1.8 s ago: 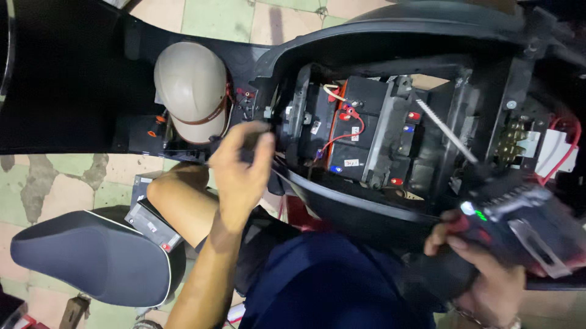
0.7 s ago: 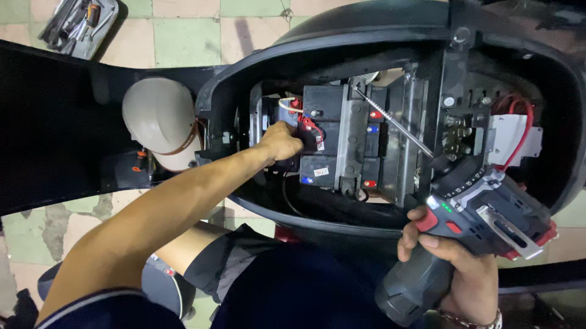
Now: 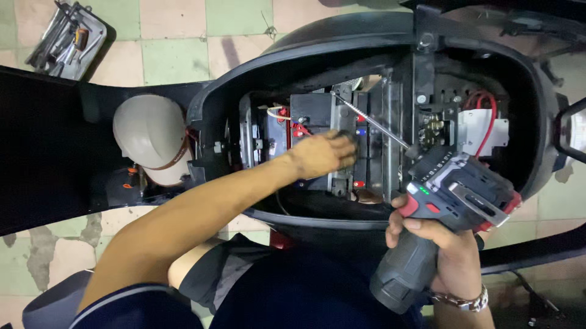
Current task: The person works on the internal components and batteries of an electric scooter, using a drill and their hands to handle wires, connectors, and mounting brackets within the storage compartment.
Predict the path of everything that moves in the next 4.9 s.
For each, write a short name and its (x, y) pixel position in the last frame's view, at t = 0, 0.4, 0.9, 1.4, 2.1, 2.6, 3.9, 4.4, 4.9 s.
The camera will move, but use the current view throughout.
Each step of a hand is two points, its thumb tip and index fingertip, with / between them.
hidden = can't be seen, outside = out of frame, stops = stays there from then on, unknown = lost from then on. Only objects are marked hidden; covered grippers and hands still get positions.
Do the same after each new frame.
cordless drill with long bit: (449, 199) (451, 197) (453, 198) (452, 196) (349, 226) (344, 217) (365, 272) (410, 261) (420, 245)
small terminal screw: hidden hidden hidden hidden hidden hidden (205, 244) (271, 200) (291, 177)
left hand: (333, 160)/(350, 153) (341, 168)/(352, 167) (339, 166)/(351, 167) (339, 159)/(358, 157) (230, 171)/(220, 169) (238, 164)/(233, 171) (205, 248)/(203, 241) (217, 237)/(217, 233) (221, 123)/(220, 118)
right hand: (412, 221)/(398, 201) (414, 220)/(401, 201) (414, 220)/(401, 202) (417, 219)/(410, 196) (320, 252)/(315, 230) (318, 243)/(313, 221) (341, 297)/(334, 278) (348, 273)/(339, 254) (369, 257)/(361, 234)

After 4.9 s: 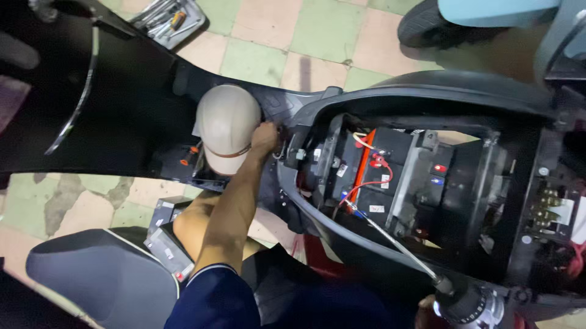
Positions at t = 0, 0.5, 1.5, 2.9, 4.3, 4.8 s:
cordless drill with long bit: (478, 313) (488, 304) outside (558, 201) (514, 174) (521, 169)
short white jumper wire: (280, 148) (260, 140) (458, 186) (449, 200) (444, 194) (446, 192)
small terminal screw: (349, 204) (359, 187) (546, 188) hidden hidden hidden
left hand: (280, 131)/(279, 127) (246, 130)/(246, 128) (441, 169)/(448, 160) (435, 174)/(443, 168) (441, 175)/(437, 165) (439, 169)/(436, 160)
right hand: (415, 308)/(411, 282) (435, 320)/(429, 290) outside (510, 222)/(507, 221) (483, 203)/(504, 207) (483, 200)/(506, 204)

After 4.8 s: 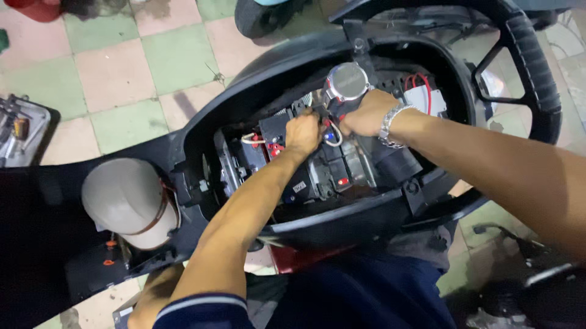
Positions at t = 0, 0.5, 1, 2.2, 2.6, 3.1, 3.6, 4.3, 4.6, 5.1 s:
cordless drill with long bit: (352, 95) (347, 94) (349, 92) (341, 96) (326, 100) (343, 91) (341, 93) (405, 79) (417, 70) (358, 83)
left hand: (321, 125)/(315, 119) (323, 131)/(317, 123) (322, 133)/(317, 125) (322, 130)/(316, 120) (324, 130)/(316, 124) (320, 130)/(320, 122) (323, 129)/(321, 122) (317, 131)/(314, 120) (314, 129)/(316, 122) (321, 128)/(326, 113)
right hand: (344, 132)/(363, 124) (346, 130)/(364, 118) (351, 129)/(370, 116) (348, 132)/(368, 117) (340, 126)/(354, 111) (352, 127)/(365, 120) (349, 129)/(362, 121) (386, 121)/(407, 120) (395, 105)/(397, 111) (356, 116)/(382, 105)

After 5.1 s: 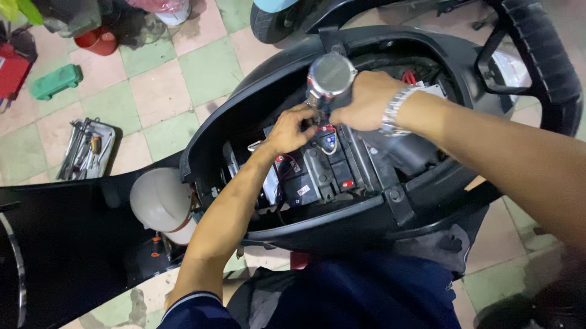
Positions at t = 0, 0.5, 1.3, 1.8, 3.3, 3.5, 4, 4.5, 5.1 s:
cordless drill with long bit: (334, 85) (329, 87) (323, 90) (331, 96) (327, 90) (329, 90) (322, 91) (382, 64) (466, 114)
short white jumper wire: (334, 144) (322, 161) (319, 156) (315, 153) (319, 142) (319, 142) (316, 142) (327, 143) (337, 122)
left hand: (313, 131)/(318, 115) (325, 125)/(322, 121) (315, 125)/(320, 119) (319, 123)/(319, 119) (324, 127)/(320, 122) (319, 131)/(318, 120) (320, 136)/(317, 125) (316, 138)/(314, 126) (323, 126)/(320, 106)
right hand: (333, 119)/(365, 105) (321, 123)/(349, 103) (324, 131)/(326, 126) (323, 141)/(327, 139) (315, 130)/(323, 127) (318, 129)/(327, 126) (323, 133)/(327, 131) (366, 119)/(364, 115) (434, 150)/(415, 139)

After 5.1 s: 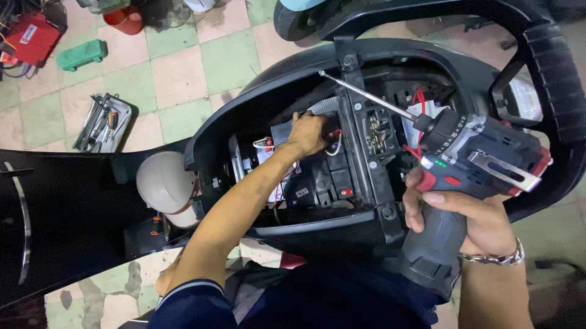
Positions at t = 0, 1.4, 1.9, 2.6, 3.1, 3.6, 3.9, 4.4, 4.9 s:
cordless drill with long bit: (469, 164) (466, 156) (416, 152) (331, 103) (326, 115) (330, 114) (328, 120) (331, 118) (352, 117)
short white jumper wire: (339, 145) hidden (331, 173) (318, 162) (316, 160) (321, 156) stops
left hand: (329, 140)/(328, 119) (335, 143)/(329, 142) (300, 143)/(298, 125) (323, 140)/(323, 134) (319, 143)/(326, 135) (315, 145)/(322, 138) (323, 148)/(328, 138) (317, 145)/(320, 138) (314, 139)/(316, 124)
right hand: (430, 196)/(413, 180) (424, 187)/(407, 173) (380, 195)/(379, 185) (322, 142)/(348, 123) (313, 151)/(332, 133) (315, 150)/(337, 136) (316, 154)/(327, 144) (323, 155)/(348, 146) (349, 167)/(359, 161)

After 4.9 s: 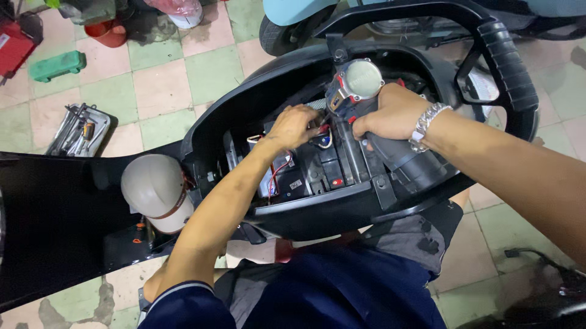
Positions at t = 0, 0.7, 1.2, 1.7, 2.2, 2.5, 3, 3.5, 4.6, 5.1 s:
cordless drill with long bit: (360, 93) (372, 99) (347, 114) (337, 115) (332, 117) (336, 114) (331, 112) (321, 123) (314, 91) (317, 104)
short white jumper wire: (330, 140) (332, 139) (333, 142) (333, 142) (328, 144) (329, 144) (333, 144) (318, 149) stops
red jumper wire: (279, 167) (279, 167) (279, 167) (279, 167) (279, 167) (279, 167) (279, 167) (279, 167) (272, 178) (274, 204)
left hand: (316, 132)/(317, 119) (321, 149)/(322, 141) (322, 151)/(322, 141) (321, 150)/(322, 141) (322, 150)/(321, 142) (321, 149)/(325, 140) (321, 150)/(322, 139) (256, 163)/(255, 150) (256, 172)/(264, 155) (267, 200)/(274, 189)
right hand: (358, 136)/(365, 135) (365, 138)/(374, 137) (344, 148)/(358, 146) (333, 147)/(343, 143) (325, 149)/(342, 143) (325, 145)/(340, 140) (327, 144)/(338, 145) (324, 152)/(345, 135) (318, 130)/(323, 125) (312, 131)/(308, 127)

